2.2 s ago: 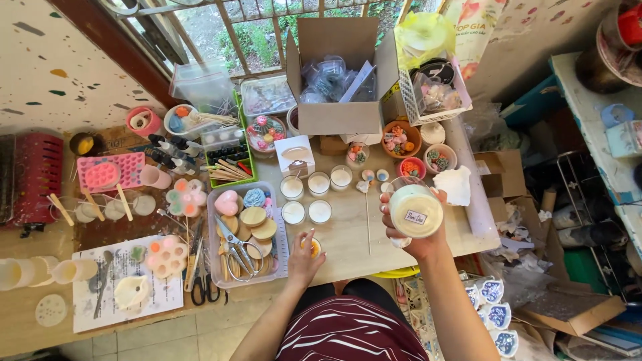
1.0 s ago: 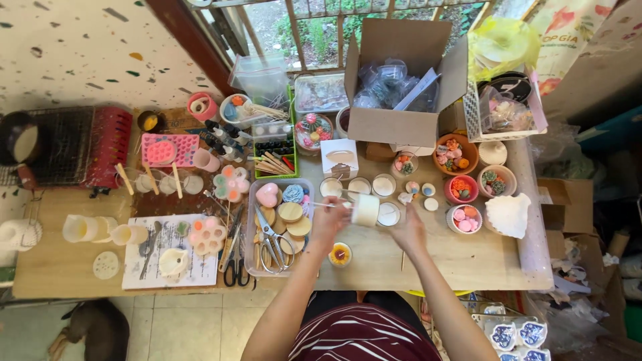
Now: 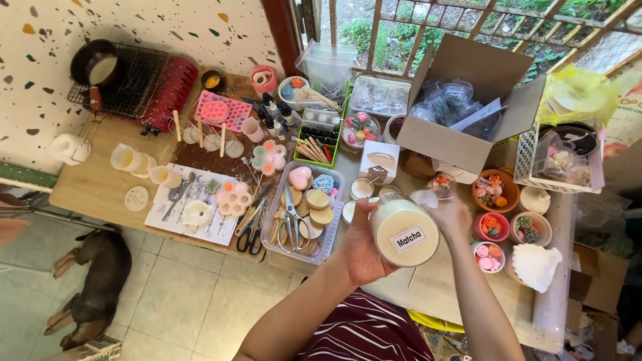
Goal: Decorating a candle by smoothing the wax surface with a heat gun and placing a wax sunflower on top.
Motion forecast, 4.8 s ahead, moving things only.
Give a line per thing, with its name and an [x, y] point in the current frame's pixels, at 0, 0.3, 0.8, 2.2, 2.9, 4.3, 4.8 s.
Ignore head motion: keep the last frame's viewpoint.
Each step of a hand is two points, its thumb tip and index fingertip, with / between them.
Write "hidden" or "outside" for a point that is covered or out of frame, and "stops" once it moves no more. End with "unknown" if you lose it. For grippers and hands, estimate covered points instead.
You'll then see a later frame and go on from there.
white glass candle with Matcha label: [404, 232] [412, 227] [408, 225] [385, 228] stops
white glass candle with small label: [425, 200] [455, 193] [494, 221] [411, 192] [418, 188] stops
white glass candle: [390, 192] [390, 192] [390, 192] [390, 192] [385, 192] [408, 181] [392, 190]
white glass candle with small label: [350, 212] [350, 212] [350, 212] [350, 212] [350, 212] [329, 193] [345, 217]
crumpled white tissue: hidden [473, 224] [464, 256] hidden hidden hidden hidden
left hand: [370, 198]/[413, 208] [374, 198]/[416, 205] [369, 200]/[406, 203] [387, 244]/[380, 219] [387, 247]/[381, 218] [306, 179]/[332, 183] [310, 184]/[353, 188]
right hand: [420, 207]/[441, 194] [495, 197]/[469, 195] [505, 206]/[455, 210] [404, 210]/[414, 187] [381, 207]/[392, 186] [443, 182]/[428, 177] [388, 203]/[403, 185]

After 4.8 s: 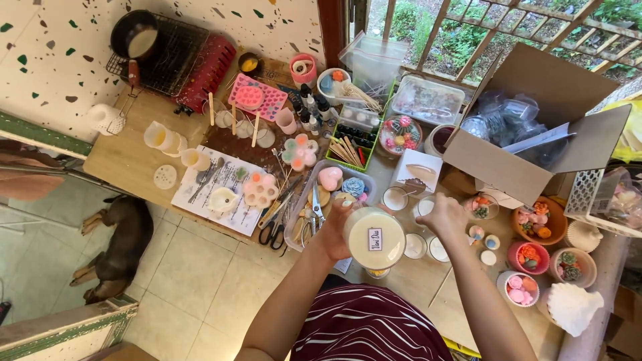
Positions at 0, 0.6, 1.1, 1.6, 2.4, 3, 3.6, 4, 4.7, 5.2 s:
glass jar candle with long wick: [377, 272] [377, 272] [377, 272] [377, 272] [377, 272] [379, 266] [375, 261] outside outside outside
yellow wax sunflower: [378, 256] [378, 256] [378, 256] [378, 256] [381, 260] [383, 263] hidden hidden outside outside
white glass candle with small label: [375, 239] [385, 210] [387, 225] [385, 228] [381, 220] [386, 230] stops
white glass candle: [395, 200] [395, 200] [395, 200] [394, 194] [418, 193] [399, 196] [398, 208] stops
left hand: [345, 200]/[389, 211] [377, 205]/[371, 196] [393, 240]/[387, 209] [390, 244]/[383, 215] [394, 248]/[389, 224] [385, 278]/[382, 249] [354, 196]/[395, 208] [417, 253]/[459, 267] [412, 353]/outside outside
right hand: [417, 221]/[438, 205] [416, 222]/[431, 202] [398, 205]/[409, 203] [399, 200]/[419, 192] [441, 193]/[431, 195] [385, 202]/[405, 203] [428, 198]/[439, 191] outside/[538, 310] outside outside

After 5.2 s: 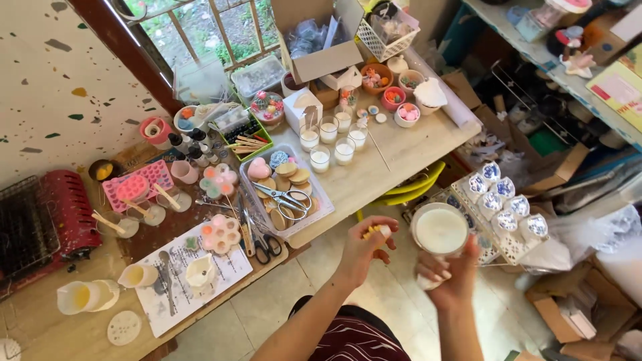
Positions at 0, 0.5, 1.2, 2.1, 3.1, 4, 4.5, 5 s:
glass jar candle with long wick: [439, 231] [383, 275] [341, 249] [382, 198] outside outside outside outside
yellow wax sunflower: [373, 232] [344, 276] [316, 257] [361, 210] outside hidden hidden hidden
crumpled white tissue: [430, 280] [389, 332] [373, 189] [380, 194] stops
left hand: [383, 234]/[392, 226] [367, 311]/[369, 256] [355, 273]/[328, 235] [394, 209]/[360, 184] outside outside outside outside
right hand: [476, 238]/[434, 222] [406, 264]/[361, 277] [395, 171]/[380, 177] [404, 210]/[404, 197] outside unknown

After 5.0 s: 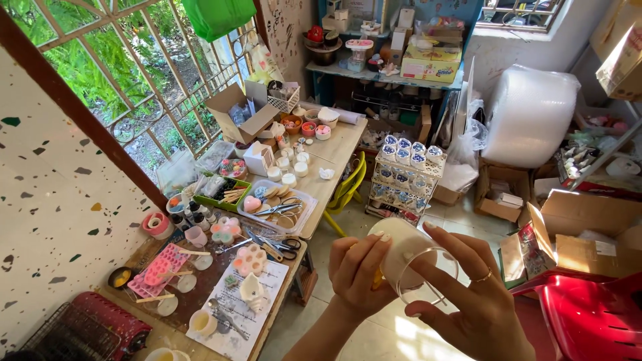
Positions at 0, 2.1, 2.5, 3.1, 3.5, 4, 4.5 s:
glass jar candle with long wick: [410, 259] hidden [414, 237] [426, 274] [453, 276] [453, 274] [434, 264]
yellow wax sunflower: [378, 277] hidden [279, 275] stops
left hand: [419, 270]/[384, 238] [292, 272]/[291, 265] [358, 249]/[343, 235] [426, 267]/[407, 246] [450, 273]/[439, 249] [450, 269]/[433, 244] [430, 258]/[412, 234]

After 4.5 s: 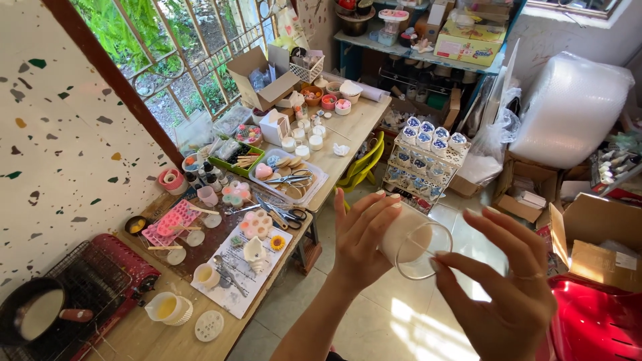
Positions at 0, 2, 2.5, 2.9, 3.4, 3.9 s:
glass jar candle with long wick: [413, 241] [480, 335] outside outside outside outside
left hand: [412, 235]/[395, 207] [361, 351]/[361, 348] [506, 347]/outside [539, 359]/outside [557, 345]/outside [588, 357]/outside
right hand: [438, 266]/[446, 255] [504, 359]/[516, 308] outside outside outside outside

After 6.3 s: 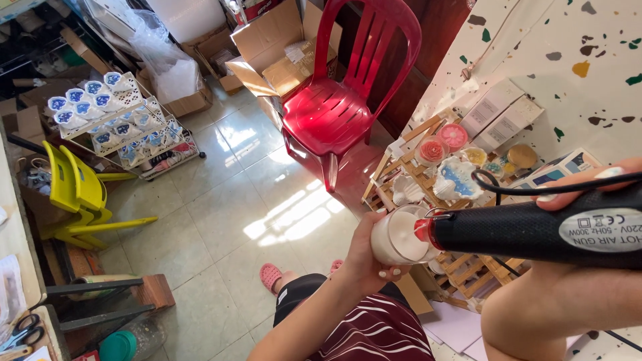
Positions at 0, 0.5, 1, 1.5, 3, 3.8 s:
glass jar candle with long wick: [403, 236] [401, 235] [397, 233] [397, 234] [382, 212] [379, 211]
black hot air gun: hidden hidden [529, 220] [530, 219] [504, 166] [497, 162]
left hand: [381, 212]/[413, 233] [381, 211]/[412, 229] [379, 210]/[411, 227] [379, 209]/[411, 226] [358, 193]/[391, 200] [357, 191]/[392, 197]

